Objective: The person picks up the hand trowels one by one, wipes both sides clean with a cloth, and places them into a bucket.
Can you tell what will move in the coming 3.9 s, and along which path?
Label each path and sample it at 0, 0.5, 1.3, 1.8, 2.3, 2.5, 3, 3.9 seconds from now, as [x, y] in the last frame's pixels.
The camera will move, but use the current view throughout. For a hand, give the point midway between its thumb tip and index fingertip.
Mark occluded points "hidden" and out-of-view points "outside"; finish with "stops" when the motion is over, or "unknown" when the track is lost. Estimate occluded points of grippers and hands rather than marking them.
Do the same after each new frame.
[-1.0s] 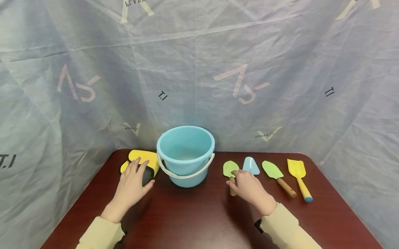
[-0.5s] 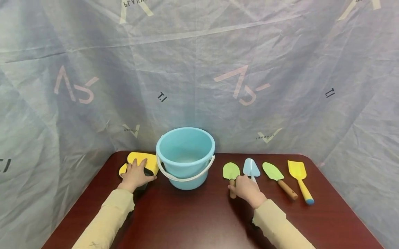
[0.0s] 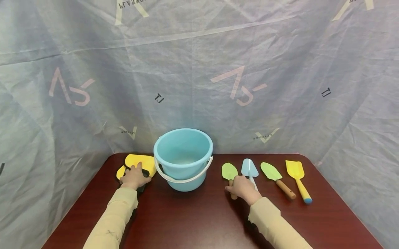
yellow and gray cloth: [138, 168] [137, 165] [137, 163] [135, 161] [133, 157] [133, 155] [144, 146] [185, 155]
wide green trowel with wooden handle: [231, 178] [231, 177] [234, 174] [237, 172] [242, 167] [245, 165] [242, 167] [228, 187]
left hand: [145, 171] [138, 172] [131, 165] [128, 162] [123, 159] [122, 157] [131, 150] [180, 160]
right hand: [230, 193] [233, 191] [237, 184] [244, 182] [253, 175] [257, 173] [257, 179] [249, 197]

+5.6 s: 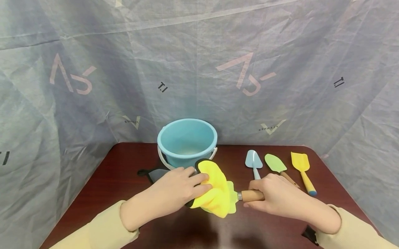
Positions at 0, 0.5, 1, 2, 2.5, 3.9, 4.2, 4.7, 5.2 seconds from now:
yellow and gray cloth: [210, 190] [198, 190] [187, 191] [175, 172] [200, 165] [220, 189] [217, 190] [211, 189] [197, 190]
wide green trowel with wooden handle: [234, 196] [236, 196] [238, 195] [241, 190] [238, 191] [239, 198] stops
left hand: [202, 189] [190, 188] [178, 192] [165, 172] [188, 162] [213, 188] [211, 191] [205, 190] [192, 192]
right hand: [254, 204] [257, 203] [261, 202] [265, 200] [261, 200] [256, 205] [256, 205] [259, 203] [262, 203]

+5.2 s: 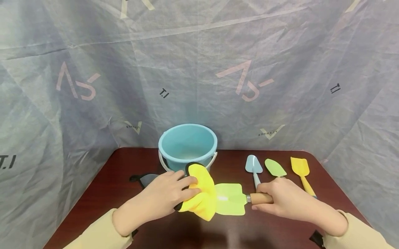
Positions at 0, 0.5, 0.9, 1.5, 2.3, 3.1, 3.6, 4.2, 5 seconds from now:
yellow and gray cloth: [198, 193] [185, 193] [176, 191] [172, 174] [203, 162] [225, 179] [225, 186] [222, 188] [209, 188]
wide green trowel with wooden handle: [239, 199] [239, 196] [241, 195] [241, 195] [239, 193] [244, 190] [244, 192] [240, 193] [237, 193]
left hand: [193, 195] [179, 194] [171, 196] [168, 179] [199, 164] [220, 178] [220, 187] [217, 189] [203, 188]
right hand: [262, 206] [261, 205] [265, 204] [264, 204] [260, 201] [255, 198] [256, 199] [254, 199] [258, 199]

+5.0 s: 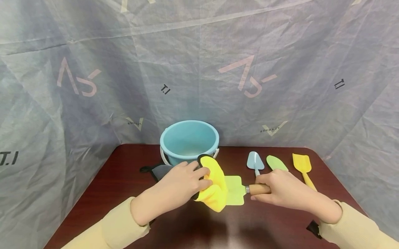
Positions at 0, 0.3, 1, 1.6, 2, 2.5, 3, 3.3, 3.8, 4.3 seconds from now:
yellow and gray cloth: [211, 185] [205, 184] [196, 184] [182, 187] [181, 192] [191, 200] [207, 200] [214, 199] [228, 200] [227, 203]
wide green trowel with wooden handle: [239, 190] [239, 189] [242, 189] [244, 187] [246, 183] [245, 181] [240, 180] [237, 179] stops
left hand: [205, 185] [199, 184] [190, 186] [175, 191] [174, 193] [187, 194] [203, 191] [211, 185] [223, 183] [222, 185]
right hand: [260, 197] [261, 196] [265, 197] [266, 195] [269, 193] [268, 191] [263, 190] [260, 189] stops

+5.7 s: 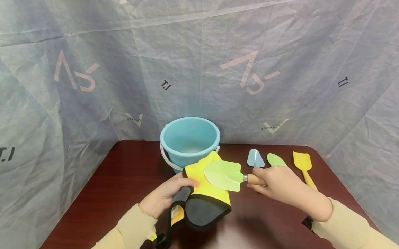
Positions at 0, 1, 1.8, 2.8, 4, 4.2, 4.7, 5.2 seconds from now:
yellow and gray cloth: [206, 192] [188, 190] [179, 196] [208, 207] [231, 208] [231, 208] [227, 206] [221, 205]
left hand: [203, 181] [185, 181] [176, 187] [208, 197] [228, 195] [228, 193] [226, 190] [220, 190]

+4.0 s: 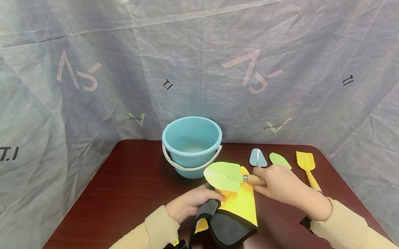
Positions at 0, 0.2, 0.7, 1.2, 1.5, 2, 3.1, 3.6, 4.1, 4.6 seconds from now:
yellow and gray cloth: [233, 208] [233, 208] [229, 207] [223, 206] [218, 203] [211, 198] [195, 197] [188, 196] [177, 198] [180, 203]
wide green trowel with wooden handle: [236, 178] [237, 177] [236, 176] [237, 177] [238, 176] [241, 178] [243, 182] [243, 183] [246, 180] [247, 176]
left hand: [230, 195] [230, 193] [228, 190] [222, 190] [218, 188] [211, 187] [193, 188] [185, 188] [174, 189] [179, 193]
right hand: [257, 184] [257, 184] [257, 181] [260, 181] [262, 181] [266, 182] [267, 185] [266, 186] [269, 185] [270, 184]

